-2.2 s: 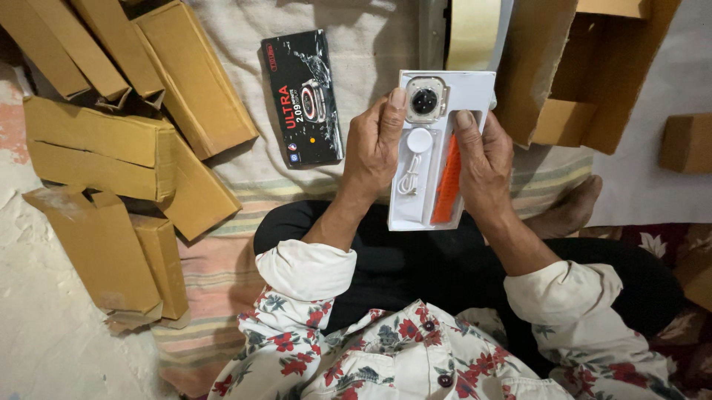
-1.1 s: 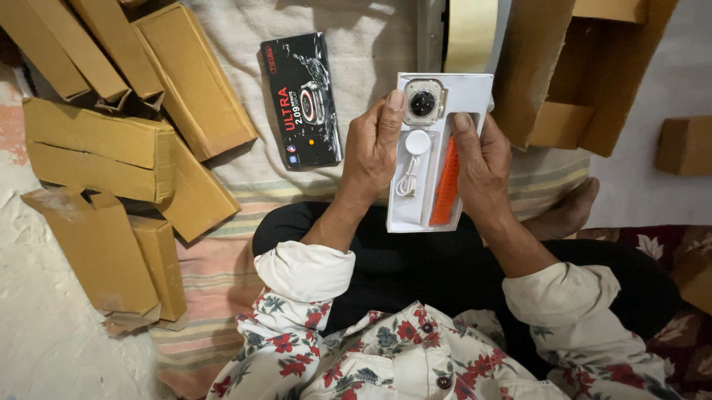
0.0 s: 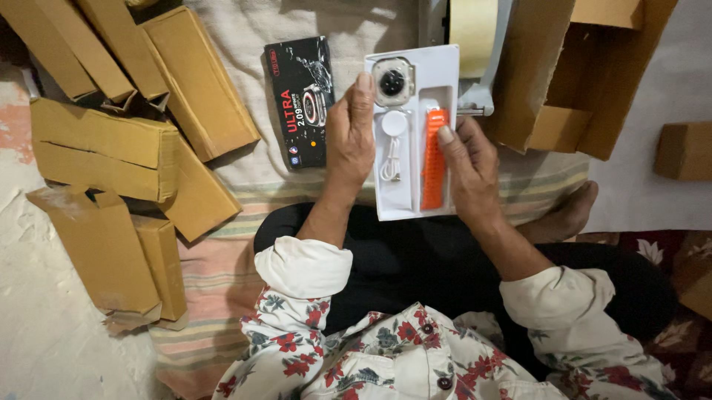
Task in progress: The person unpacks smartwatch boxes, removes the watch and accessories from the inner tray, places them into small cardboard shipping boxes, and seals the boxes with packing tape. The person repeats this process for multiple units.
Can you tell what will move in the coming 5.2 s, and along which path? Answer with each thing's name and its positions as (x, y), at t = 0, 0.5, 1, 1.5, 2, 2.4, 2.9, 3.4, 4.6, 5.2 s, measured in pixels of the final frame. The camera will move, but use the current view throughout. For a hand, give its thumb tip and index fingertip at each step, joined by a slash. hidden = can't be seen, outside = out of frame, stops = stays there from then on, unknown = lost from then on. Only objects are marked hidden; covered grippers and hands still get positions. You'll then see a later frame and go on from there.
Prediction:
white tray with smartwatch and orange strap: (414, 132) (407, 125) (421, 139) (400, 111) (438, 102) (444, 113) (439, 118) (440, 117) (447, 112) (426, 122)
black ULTRA smartwatch box lid: (301, 102) (301, 102) (301, 102) (301, 102) (301, 102) (301, 102) (301, 102) (306, 91) (332, 100) (387, 125)
left hand: (362, 87)/(387, 87) (355, 79)/(377, 97) (373, 84)/(395, 94) (362, 78)/(374, 83) (430, 130)/(407, 110) (421, 118)/(414, 128) (421, 112)/(419, 116) (354, 98)/(297, 68) (356, 95)/(301, 37) (398, 122)/(368, 62)
right hand: (446, 133)/(432, 136) (405, 166)/(415, 132) (420, 145)/(426, 120) (400, 171)/(422, 127) (446, 124)/(440, 106) (454, 119)/(452, 100) (449, 123)/(447, 106) (451, 120)/(449, 107) (459, 117)/(456, 99) (434, 129)/(430, 114)

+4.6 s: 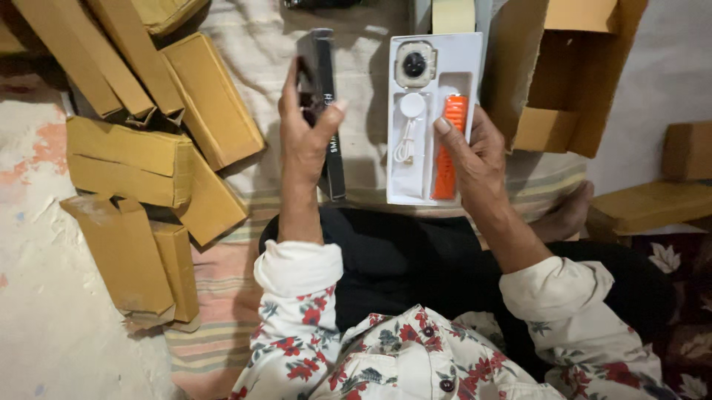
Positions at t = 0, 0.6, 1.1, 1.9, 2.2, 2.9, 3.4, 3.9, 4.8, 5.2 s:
white tray with smartwatch and orange strap: (432, 119) (414, 129) (425, 117) hidden hidden hidden hidden hidden hidden hidden
black ULTRA smartwatch box lid: (324, 111) (371, 131) (397, 122) (420, 131) (418, 140) outside outside (550, 222) (369, 139) (349, 117)
small brown cardboard shipping box: (565, 76) (565, 76) (565, 76) (565, 76) (565, 76) (565, 76) (444, 105) (320, 106) (360, 95) (354, 105)
left hand: (345, 106)/(298, 57) (382, 129)/(358, 76) (424, 139)/(357, 82) (427, 176)/(400, 76) (401, 121)/(398, 111) (536, 135)/(493, 91) (379, 178)/(373, 166) (307, 144)/(262, 113) (367, 149)/(373, 131) (366, 162)/(370, 155)
right hand: (442, 123)/(440, 107) (421, 135)/(418, 121) (429, 157)/(420, 111) (444, 122)/(448, 114) (463, 120)/(467, 93) outside outside (573, 143)/(522, 103) (391, 116)/(393, 128) (367, 81)/(370, 80)

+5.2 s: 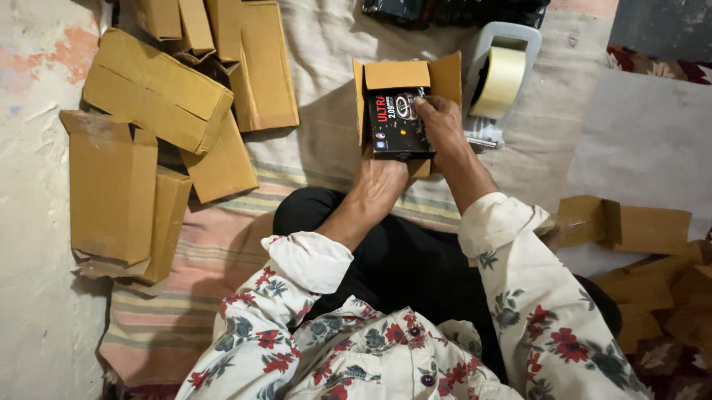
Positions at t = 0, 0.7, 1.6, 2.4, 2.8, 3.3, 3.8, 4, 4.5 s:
small brown cardboard shipping box: (407, 113) (414, 116) (421, 119) (413, 118) stops
strip of clear tape: hidden hidden hidden hidden (482, 134) (466, 158) (454, 167) (455, 170) (412, 117)
left hand: (399, 168)/(403, 162) (389, 143)/(398, 110) (445, 140)/(417, 84) (468, 141)/(455, 85) (449, 147)/(449, 139) (479, 154)/(452, 146) (476, 154)/(456, 141) (467, 165)/(458, 161) (410, 113)/(410, 108)
right hand: (418, 98)/(414, 99) (441, 168)/(467, 141) (433, 176)/(461, 147) (482, 122)/(482, 132) (483, 150)/(472, 159) (473, 162)/(465, 168) (453, 165)/(451, 166) (452, 173)/(454, 168) (409, 124)/(425, 126)

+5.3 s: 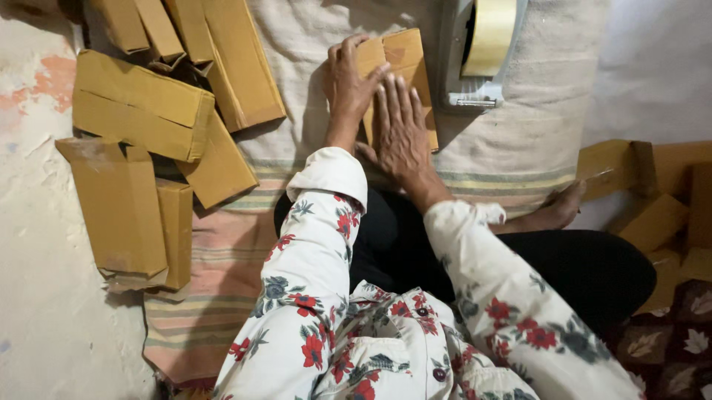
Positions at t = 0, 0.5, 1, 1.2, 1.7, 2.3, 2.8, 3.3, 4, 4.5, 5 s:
small brown cardboard shipping box: (396, 91) (399, 95) (405, 137) (401, 141) (400, 131) (373, 72) (370, 74) (372, 74) (370, 70) (369, 80) (359, 77)
left hand: (385, 68)/(362, 39) (395, 61)/(362, 47) (366, 82)/(351, 103) (348, 100)/(342, 110) (369, 170)/(389, 92) (379, 111)/(371, 40) (357, 52)/(347, 22) (369, 53)/(351, 24) (361, 115)/(357, 40) (344, 106)/(347, 69) (345, 48)/(332, 27)
right hand: (353, 141)/(385, 82) (356, 136)/(389, 81) (390, 180)/(403, 125) (356, 142)/(365, 94) (396, 172)/(410, 94) (363, 109)/(379, 39) (349, 108)/(368, 33) (378, 56)/(410, 28) (384, 130)/(384, 54) (388, 104)/(390, 63) (358, 53)/(394, 30)

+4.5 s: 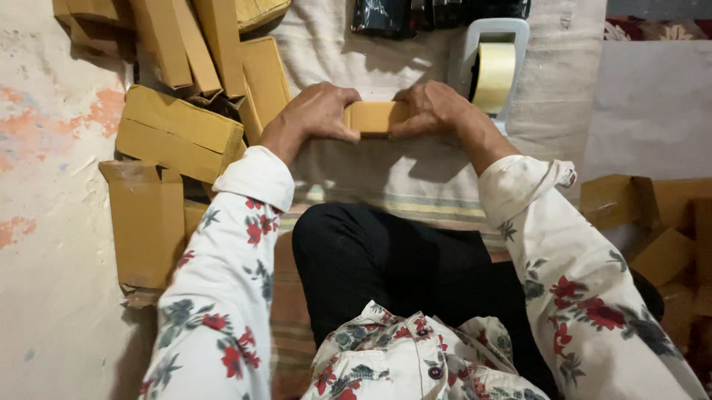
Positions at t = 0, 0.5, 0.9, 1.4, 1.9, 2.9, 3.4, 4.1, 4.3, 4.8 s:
left hand: (352, 139)/(356, 106) (354, 88)/(343, 70) (347, 88)/(341, 82) (373, 149)/(355, 82) (371, 93)/(356, 70) (380, 93)/(363, 80) (384, 97)/(360, 77) (382, 97)/(360, 74) (383, 96)/(360, 74) (353, 158)/(359, 81)
right hand: (392, 138)/(394, 102) (366, 93)/(398, 74) (355, 91)/(367, 86) (376, 145)/(389, 80) (379, 108)/(406, 79) (385, 103)/(404, 86) (389, 102)/(416, 75) (389, 103)/(412, 77) (390, 103)/(413, 78) (374, 165)/(374, 90)

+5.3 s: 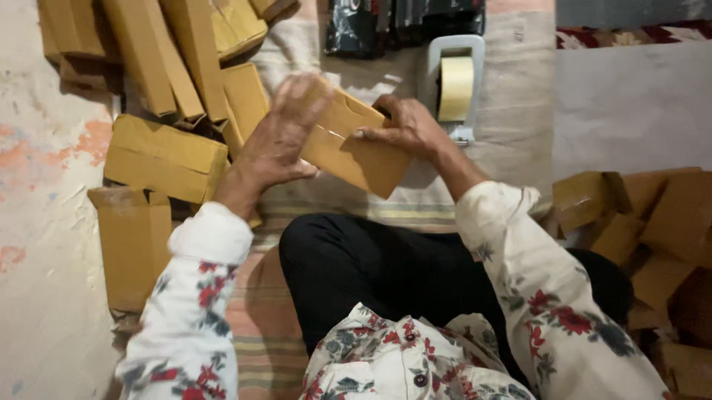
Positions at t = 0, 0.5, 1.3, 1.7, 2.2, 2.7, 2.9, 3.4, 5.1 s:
small brown cardboard shipping box: (350, 139) (369, 191) (477, 197) outside hidden hidden hidden hidden hidden
left hand: (315, 178)/(330, 91) (352, 162)/(320, 133) (315, 158)/(349, 147) (345, 161)/(360, 157) (346, 161)/(353, 158) (257, 146)/(237, 140) (219, 112)/(199, 107) (224, 98)/(188, 79) outside
right hand: (355, 136)/(372, 108) (389, 198)/(401, 184) (522, 249)/(518, 234) outside (566, 220)/(563, 205) (399, 214)/(393, 204) (396, 215)/(393, 203) (402, 218)/(401, 205) (401, 224)/(405, 207)

